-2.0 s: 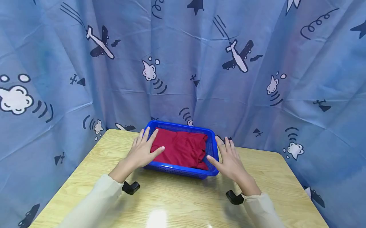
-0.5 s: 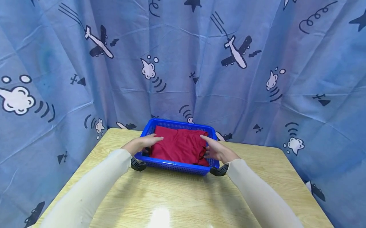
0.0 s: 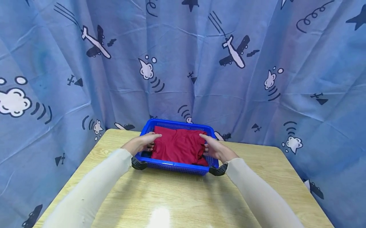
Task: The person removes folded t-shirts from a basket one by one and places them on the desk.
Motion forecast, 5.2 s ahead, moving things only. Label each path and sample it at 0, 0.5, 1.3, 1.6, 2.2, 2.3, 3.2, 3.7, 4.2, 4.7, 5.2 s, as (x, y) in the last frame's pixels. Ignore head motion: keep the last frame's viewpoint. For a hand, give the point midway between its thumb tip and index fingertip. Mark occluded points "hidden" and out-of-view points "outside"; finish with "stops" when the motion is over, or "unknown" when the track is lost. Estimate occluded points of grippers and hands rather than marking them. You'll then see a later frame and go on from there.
red folded t-shirt: (179, 146) (179, 146) (179, 146) (178, 145) (178, 146) (178, 145) (177, 144) (178, 142) (178, 137) (179, 133) (179, 132)
left hand: (166, 135) (165, 134) (170, 137) (170, 137) (171, 146) (170, 146) (169, 135) (170, 133) (170, 125) (171, 119) (172, 118)
right hand: (207, 137) (206, 137) (204, 137) (202, 135) (194, 142) (194, 144) (199, 136) (200, 134) (202, 128) (203, 123) (203, 123)

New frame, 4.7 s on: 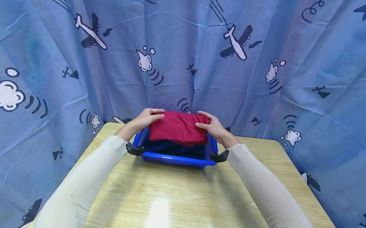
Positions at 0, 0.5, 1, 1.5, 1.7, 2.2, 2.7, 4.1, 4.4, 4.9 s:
red folded t-shirt: (179, 128) (179, 126) (181, 125) (181, 122) (180, 122) (183, 129) (181, 132) (172, 128) (176, 124) (193, 119)
left hand: (171, 114) (172, 112) (172, 110) (171, 106) (170, 105) (174, 113) (172, 112) (164, 111) (166, 109) (180, 108)
right hand: (203, 118) (203, 118) (204, 116) (206, 112) (206, 112) (208, 118) (208, 124) (196, 118) (202, 111) (219, 106)

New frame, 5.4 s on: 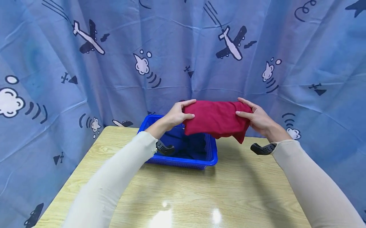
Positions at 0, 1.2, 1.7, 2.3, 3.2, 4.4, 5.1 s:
red folded t-shirt: (217, 118) (252, 138) (250, 145) (246, 148) (243, 154) (241, 156) (241, 156)
left hand: (202, 108) (237, 131) (237, 137) (235, 140) (231, 147) (235, 143) (219, 139)
right hand: (242, 105) (273, 125) (270, 132) (267, 138) (262, 145) (265, 146) (249, 143)

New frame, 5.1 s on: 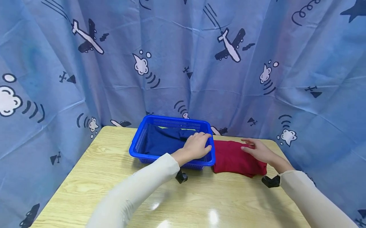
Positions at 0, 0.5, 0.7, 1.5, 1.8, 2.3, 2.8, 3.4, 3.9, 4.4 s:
left hand: (217, 140) (196, 133) (186, 131) (161, 131) (161, 134) (160, 134) (162, 133) stops
right hand: (246, 144) (232, 139) (225, 137) (203, 136) (201, 136) (201, 137) (201, 133) (195, 131) (202, 133) (200, 130)

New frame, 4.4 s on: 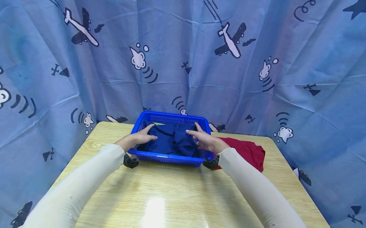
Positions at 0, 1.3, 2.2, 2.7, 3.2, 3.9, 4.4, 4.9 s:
navy blue folded t-shirt: (171, 139) (171, 140) (173, 137) (178, 133) (186, 134) (202, 135) (216, 139) (230, 144)
left hand: (162, 130) (162, 136) (159, 127) (160, 122) (166, 123) (177, 124) (189, 129) (201, 132)
right hand: (198, 127) (188, 137) (201, 127) (206, 123) (211, 124) (225, 125) (239, 130) (251, 134)

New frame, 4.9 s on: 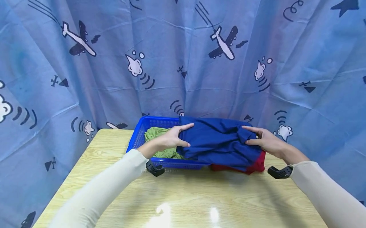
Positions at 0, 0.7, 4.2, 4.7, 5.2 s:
navy blue folded t-shirt: (220, 143) (235, 151) (280, 194) stops
left hand: (199, 134) (216, 144) (258, 192) (255, 189) (245, 181)
right hand: (248, 134) (264, 143) unknown

